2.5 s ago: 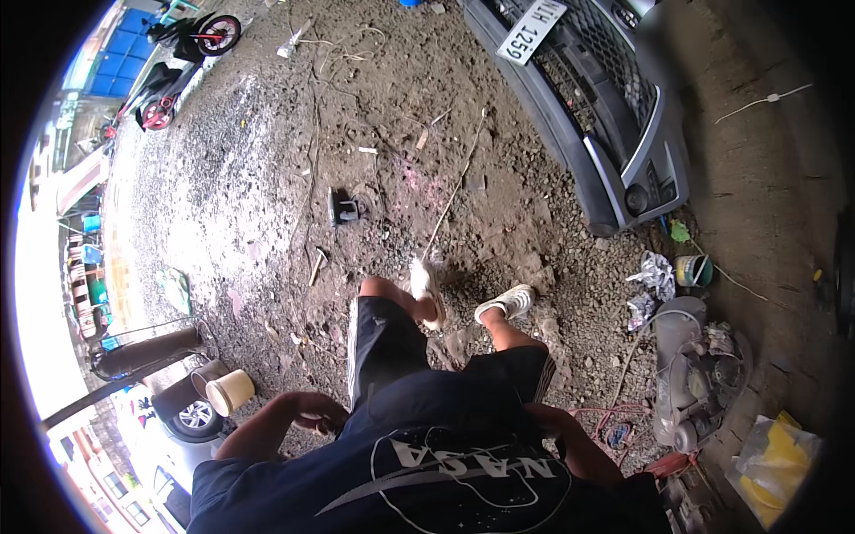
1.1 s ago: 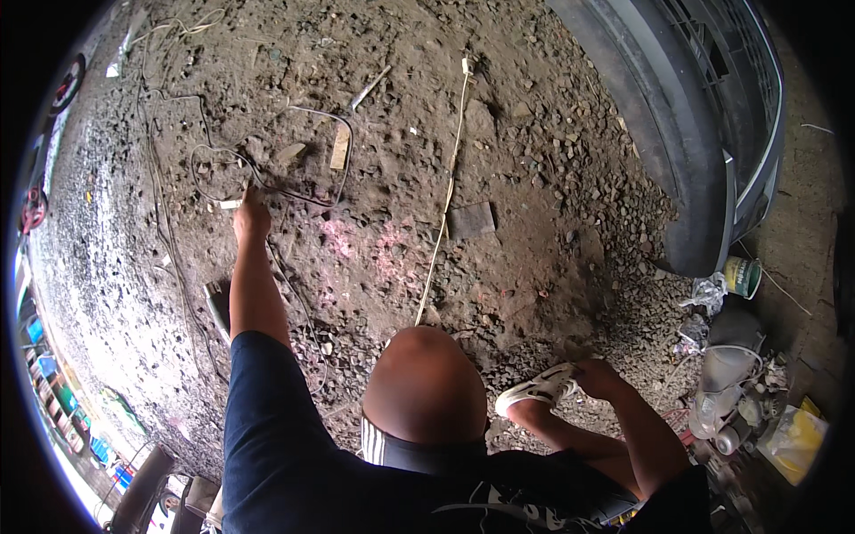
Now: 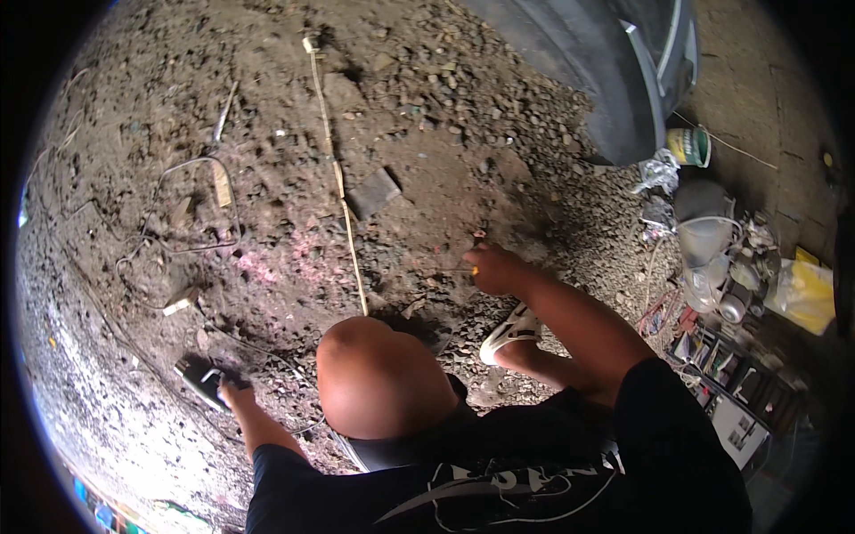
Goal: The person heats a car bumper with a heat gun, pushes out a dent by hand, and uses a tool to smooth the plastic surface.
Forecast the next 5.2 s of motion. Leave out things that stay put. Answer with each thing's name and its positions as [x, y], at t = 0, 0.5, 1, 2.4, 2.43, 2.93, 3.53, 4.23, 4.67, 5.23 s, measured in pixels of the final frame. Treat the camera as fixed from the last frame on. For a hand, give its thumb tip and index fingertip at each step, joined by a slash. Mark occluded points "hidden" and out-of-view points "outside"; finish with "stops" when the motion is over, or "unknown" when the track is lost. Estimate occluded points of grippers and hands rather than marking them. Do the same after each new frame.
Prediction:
dark gray heat gun: [203, 380] [137, 279] [642, 234] [654, 219] [654, 216] [654, 220] [660, 228] [652, 243] [661, 246] [669, 248]
orange-handled screwdriver: [474, 271] [486, 283] [498, 294] stops
silver and black car bumper: [615, 60] [615, 60] [615, 60] [615, 60] [615, 60] [615, 60] [654, 16] [648, 28] [633, 37] [630, 43]
left hand: [216, 373]/[218, 368] [176, 331]/[140, 320] [600, 320]/[594, 268] [528, 253]/[510, 217] [526, 253]/[507, 219] [548, 214]/[522, 195] [594, 117]/[561, 113] [554, 118]/[551, 124] [525, 129]/[524, 150] [518, 155]/[496, 156]
right hand: [480, 277]/[466, 260] [484, 314]/[472, 269] [621, 245]/[620, 236] [646, 236]/[640, 236] [645, 236]/[639, 236] [647, 238]/[638, 240] [654, 240]/[649, 239] [653, 265]/[649, 260] [659, 267]/[658, 259] [656, 266]/[652, 254]

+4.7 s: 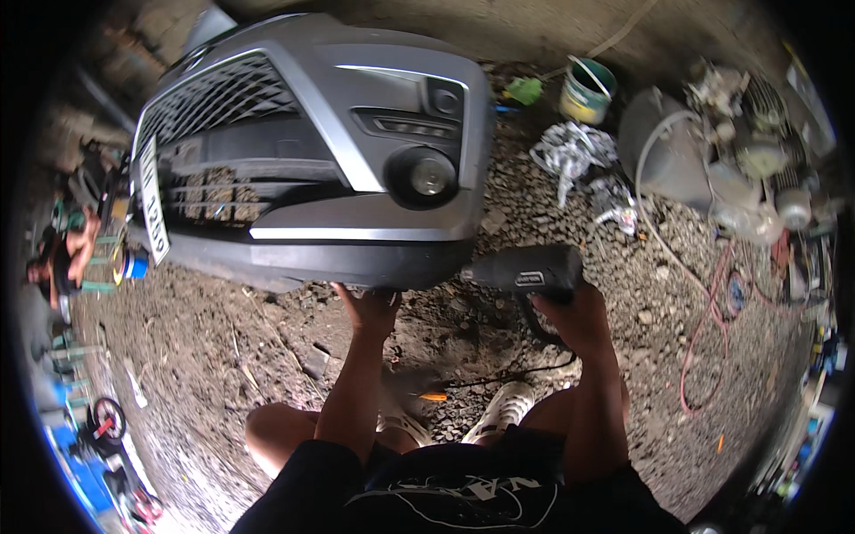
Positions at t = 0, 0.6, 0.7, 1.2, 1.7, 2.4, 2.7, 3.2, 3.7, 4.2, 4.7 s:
dark gray heat gun: [532, 272] [495, 283] [484, 287] [486, 271] [495, 266] [500, 264] [516, 268] [503, 274] [495, 274] [511, 272] [521, 268]
silver and black car bumper: [294, 167] [314, 158] stops
left hand: [330, 283]/[384, 273] [354, 295]/[361, 297] [361, 309]/[363, 309] [357, 360]/[346, 346] [360, 357]/[352, 345] [363, 362]/[352, 349] [374, 361]/[363, 347] [374, 361]/[364, 346] [369, 361]/[359, 346] [375, 360]/[364, 345] [383, 362]/[373, 345]
right hand: [538, 301]/[549, 286] [503, 315]/[511, 296] [495, 321]/[501, 298] [501, 305]/[507, 279] [507, 299]/[511, 278] [516, 297]/[519, 276] [525, 299]/[530, 279] [514, 305]/[521, 282] [508, 304]/[514, 284] [520, 303]/[527, 280] [526, 298]/[541, 281]

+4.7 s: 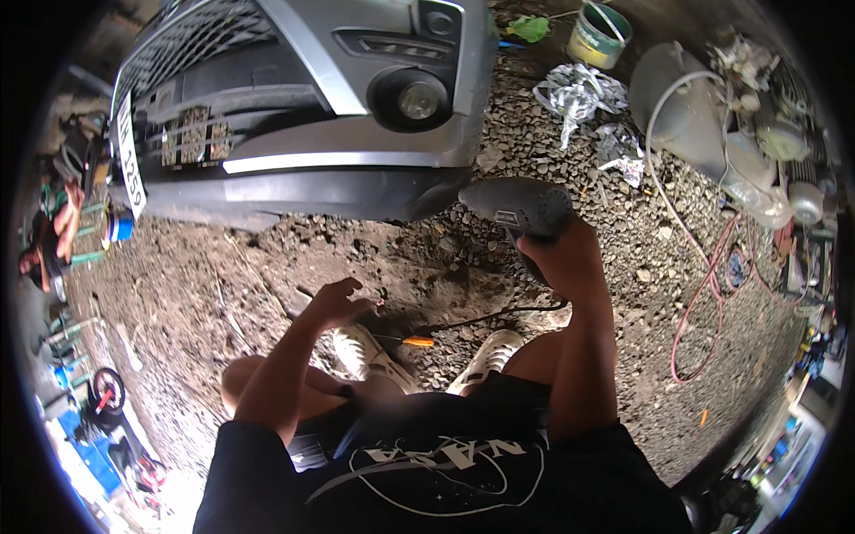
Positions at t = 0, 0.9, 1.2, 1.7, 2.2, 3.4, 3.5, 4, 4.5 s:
dark gray heat gun: [518, 208] [528, 202] [526, 194] [522, 191] [517, 191] [506, 195] [503, 195] [532, 187] [600, 199]
left hand: [367, 305]/[356, 287] [376, 306]/[365, 287] [378, 305]/[368, 285] [379, 304]/[368, 284] [377, 306]/[368, 288] [377, 309]/[368, 290] [378, 308]/[368, 290] [378, 305]/[370, 289] [392, 305]/[384, 282]
right hand: [523, 241]/[540, 225] [532, 234]/[542, 217] [527, 224]/[534, 216] [521, 220]/[533, 213] [518, 219]/[531, 211] [510, 223]/[521, 215] [506, 225]/[518, 213] [528, 219]/[541, 214] [583, 212]/[587, 210]

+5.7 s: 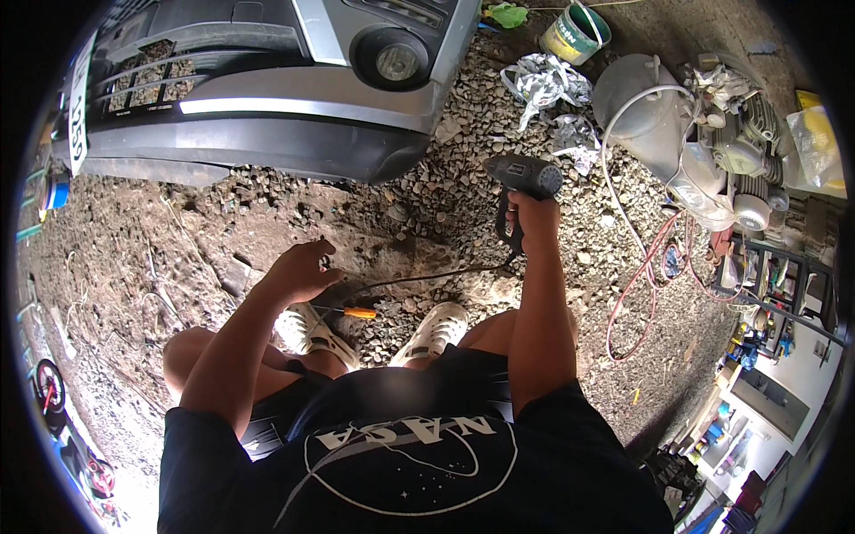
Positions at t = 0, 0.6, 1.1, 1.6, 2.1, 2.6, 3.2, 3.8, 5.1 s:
dark gray heat gun: [524, 178] [514, 175] [469, 186] [378, 236] [359, 244] [402, 223] [465, 184] [462, 189] [471, 179]
left hand: [338, 276]/[328, 253] [337, 274]/[328, 250] [341, 297]/[328, 278] [343, 312]/[330, 291] [342, 315]/[329, 297] [339, 312]/[328, 298] [337, 309]/[324, 287] stops
right hand: [510, 194]/[512, 199] [504, 192]/[505, 198] [469, 213]/[470, 209] [391, 262]/[396, 234] [371, 271]/[377, 244] [423, 253]/[423, 219] [473, 225]/[479, 187] [474, 227]/[478, 189] [480, 215]/[489, 191]

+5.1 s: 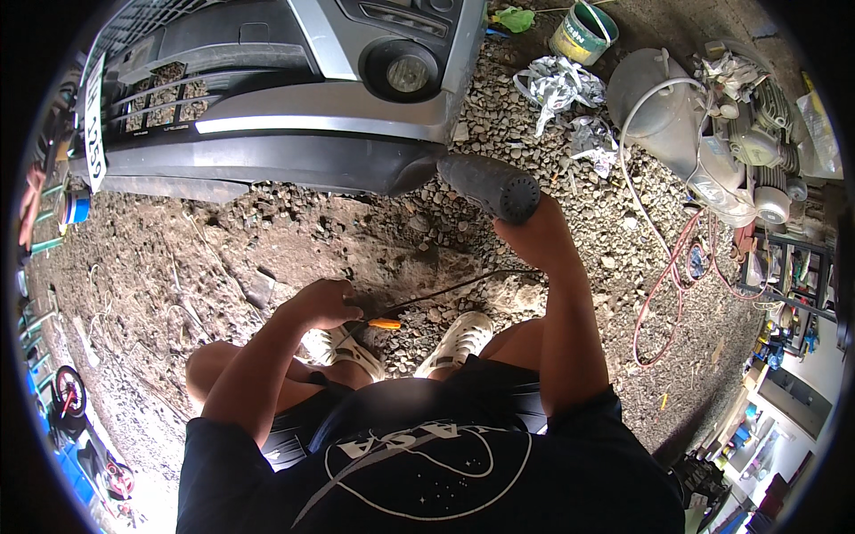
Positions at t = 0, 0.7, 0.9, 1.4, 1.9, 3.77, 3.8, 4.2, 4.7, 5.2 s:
dark gray heat gun: [489, 187] [482, 194] [480, 194] [493, 179] [493, 175] [470, 200] [465, 207] [454, 210] [514, 207] [487, 205]
left hand: [360, 317]/[349, 297] [360, 316]/[348, 295] [360, 317]/[349, 296] [357, 317]/[350, 292] [355, 316]/[349, 295] [359, 336]/[344, 324] [359, 336]/[344, 324] [359, 333]/[343, 320] [367, 323]/[356, 301] [351, 319]/[344, 300]
right hand: [499, 223]/[507, 198] [494, 227]/[500, 204] [493, 226]/[498, 206] [496, 213]/[503, 201] [494, 208]/[500, 198] [485, 237]/[485, 230] [482, 242]/[482, 233] [472, 247]/[471, 227] [509, 242]/[509, 225] [485, 241]/[492, 226]

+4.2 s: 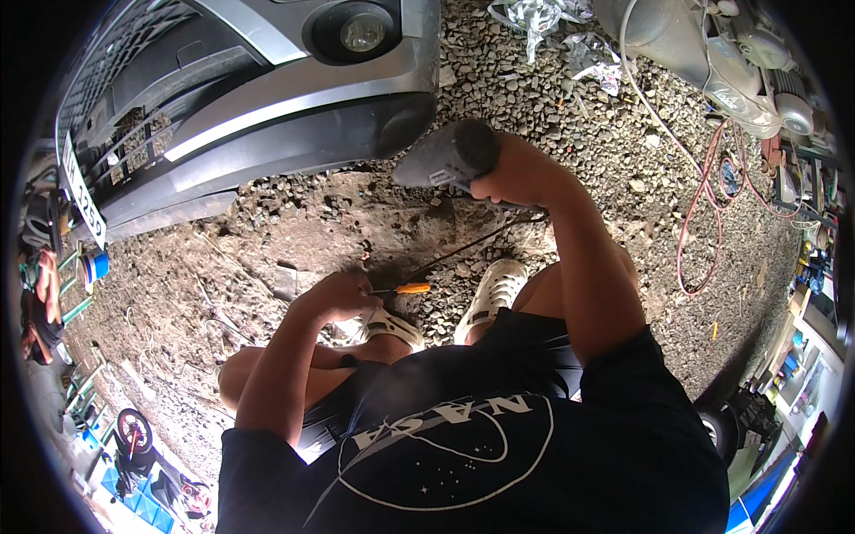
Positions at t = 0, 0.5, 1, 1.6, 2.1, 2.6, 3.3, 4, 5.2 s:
dark gray heat gun: [449, 158] [514, 141] [481, 145] [468, 205] [489, 136] [482, 140] stops
left hand: [383, 306]/[366, 295] [388, 294]/[375, 273] [372, 293]/[363, 275] stops
right hand: [477, 194]/[473, 172] [516, 181]/[513, 161] [488, 184]/[494, 166] [488, 235]/[496, 217] [497, 175]/[515, 159] [498, 179]/[508, 157] [494, 173]/[509, 159] stops

